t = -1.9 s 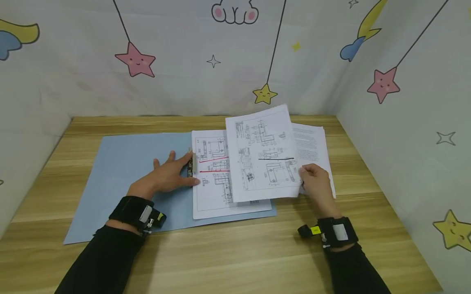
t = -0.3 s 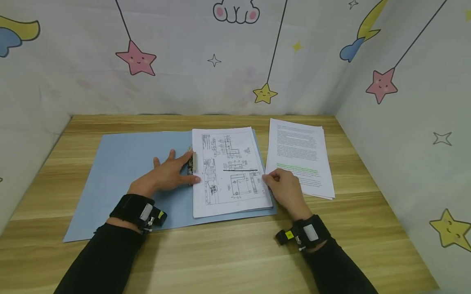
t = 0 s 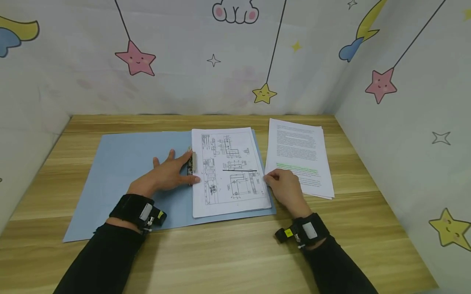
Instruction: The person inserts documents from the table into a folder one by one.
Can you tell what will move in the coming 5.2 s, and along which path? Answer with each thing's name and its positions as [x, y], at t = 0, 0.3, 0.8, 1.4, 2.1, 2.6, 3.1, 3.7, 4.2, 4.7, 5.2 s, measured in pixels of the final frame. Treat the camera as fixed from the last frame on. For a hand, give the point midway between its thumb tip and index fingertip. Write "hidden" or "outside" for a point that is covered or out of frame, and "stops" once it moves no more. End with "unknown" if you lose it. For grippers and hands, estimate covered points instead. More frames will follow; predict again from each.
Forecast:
text sheet with green highlight: [299, 157] [299, 157] [299, 157] [299, 157] [303, 154] [301, 155] [305, 143] [261, 152] [244, 162] [235, 167] [229, 170]
right hand: [261, 177] [259, 178] [274, 172] [286, 170] [321, 177] [326, 175] [327, 160] [291, 171] [276, 174] [263, 180] [258, 182]

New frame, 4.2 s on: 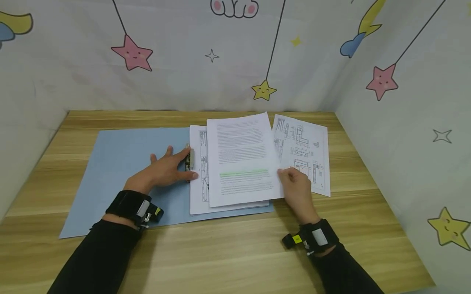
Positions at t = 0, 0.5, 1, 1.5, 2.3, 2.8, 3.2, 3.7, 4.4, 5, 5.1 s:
text sheet with green highlight: [242, 160] [234, 165] [228, 168] stops
drawing sheet with red stamp: [300, 154] [300, 154] [300, 154] [300, 154] [300, 154] [305, 155] [305, 155] [305, 155] [309, 150] [290, 145] [280, 147]
right hand: [274, 172] [261, 178] [257, 179] [258, 178] [265, 171] [277, 171] [293, 172] [319, 177] [328, 169] [307, 166] [299, 167]

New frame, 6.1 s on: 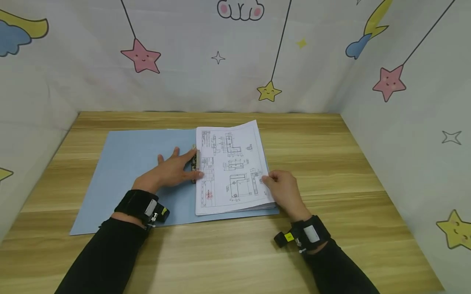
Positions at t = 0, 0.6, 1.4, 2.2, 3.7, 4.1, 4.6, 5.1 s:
right hand: [259, 178] [262, 176] [248, 171] [236, 175] stops

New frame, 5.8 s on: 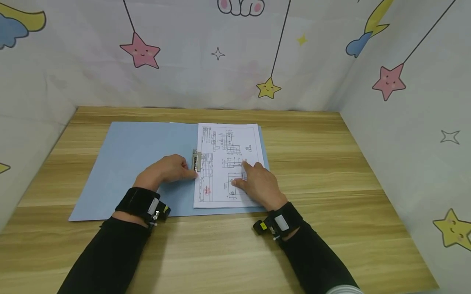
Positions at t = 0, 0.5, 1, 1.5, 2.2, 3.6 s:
light blue folder: [177, 170] [187, 165] [198, 171] [196, 170] [196, 169] [228, 175]
left hand: [189, 175] [205, 172] [164, 177] [117, 174] [109, 142] [207, 175]
right hand: [235, 171] [246, 170] [258, 173] [276, 176] [263, 179] [255, 176]

